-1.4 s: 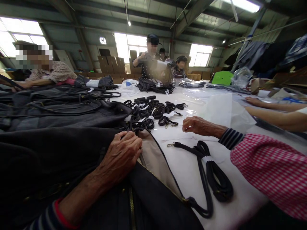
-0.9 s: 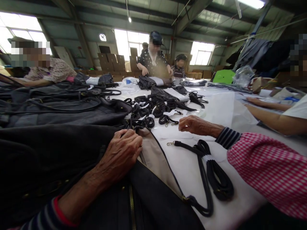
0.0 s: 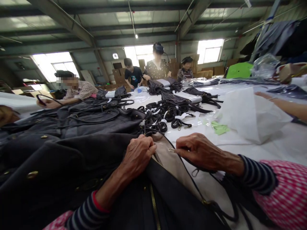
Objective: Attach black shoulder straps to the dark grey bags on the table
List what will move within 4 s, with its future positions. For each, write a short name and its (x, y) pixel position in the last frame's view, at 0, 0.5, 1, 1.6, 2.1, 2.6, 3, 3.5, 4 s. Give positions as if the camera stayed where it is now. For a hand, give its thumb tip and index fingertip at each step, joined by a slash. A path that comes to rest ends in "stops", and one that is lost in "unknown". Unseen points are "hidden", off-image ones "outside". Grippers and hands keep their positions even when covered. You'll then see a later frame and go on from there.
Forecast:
dark grey bag: (122, 182) (118, 186) (118, 190) (118, 191) (118, 190) (119, 190) (119, 191) (105, 182) (104, 187)
bundled black shoulder strap: (221, 179) (221, 184) (222, 184) (222, 185) (221, 183) (220, 183) (214, 178) (184, 168) (186, 168)
left hand: (155, 146)/(153, 152) (154, 145)/(152, 152) (154, 146)/(153, 152) (154, 146)/(153, 151) (155, 146)/(153, 151) (155, 146)/(153, 151) (156, 149)/(157, 153) (153, 153)/(153, 153) (156, 145)/(154, 148)
right hand: (177, 150)/(187, 155) (171, 158)/(179, 161) (173, 158)/(180, 161) (174, 158)/(181, 162) (173, 159)/(181, 162) (173, 159)/(181, 162) (171, 155)/(177, 158) (166, 158)/(172, 161) (164, 144)/(172, 148)

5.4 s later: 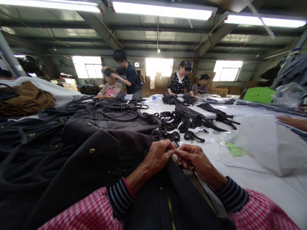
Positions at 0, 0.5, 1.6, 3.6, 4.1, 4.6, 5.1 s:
dark grey bag: (132, 179) (132, 179) (135, 171) (133, 179) (134, 181) (134, 165) (138, 170)
bundled black shoulder strap: (204, 185) (204, 186) (220, 180) hidden hidden hidden hidden
left hand: (175, 151)/(175, 153) (174, 152)/(174, 155) (182, 203)/(194, 201) (186, 171)/(187, 154) (172, 139)/(169, 140) (165, 122)/(162, 123) (163, 120)/(160, 122)
right hand: (177, 150)/(179, 157) (177, 150)/(179, 157) (220, 187)/(213, 165) unknown

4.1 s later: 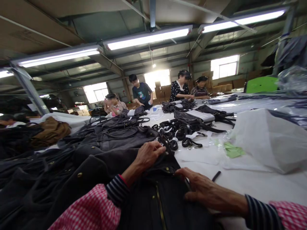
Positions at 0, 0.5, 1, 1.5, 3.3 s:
dark grey bag: (132, 195) (136, 180) (140, 184) (140, 181) (126, 209)
left hand: (165, 150)/(164, 151) (162, 134)/(159, 135) (159, 131)/(158, 134) (159, 131)/(158, 136) outside
right hand: (188, 197)/(176, 178) (165, 140)/(162, 137) (170, 139)/(169, 142) (214, 183)/(209, 184) (218, 207)/(228, 216)

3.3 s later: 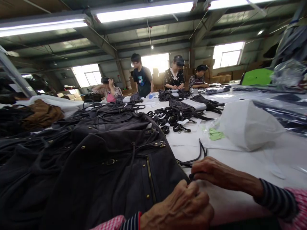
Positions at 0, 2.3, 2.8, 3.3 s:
dark grey bag: (120, 176) hidden hidden (106, 132)

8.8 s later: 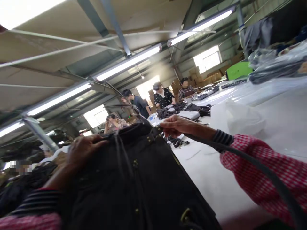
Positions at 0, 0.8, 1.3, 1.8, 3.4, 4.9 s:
dark grey bag: (125, 182) (148, 196) (147, 188) (149, 183) (145, 174) (146, 177)
right hand: (159, 124)/(165, 133) (180, 151)/(181, 150) (163, 159)/(161, 154) (178, 165)/(174, 159) (164, 137)/(163, 135) (162, 140)/(160, 137)

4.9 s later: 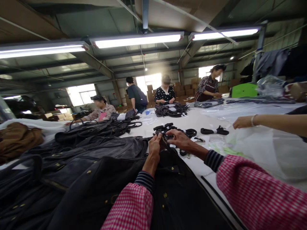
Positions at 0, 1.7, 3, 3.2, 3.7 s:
dark grey bag: (137, 195) (147, 217) outside outside (123, 218)
left hand: (162, 131)/(163, 136) outside (180, 203)/(167, 219) (172, 191)/(165, 201) (169, 195)/(170, 195)
right hand: (170, 142)/(166, 137) (255, 229)/(249, 223) (175, 187)/(170, 182) (172, 188)/(170, 188) (175, 185)/(173, 188)

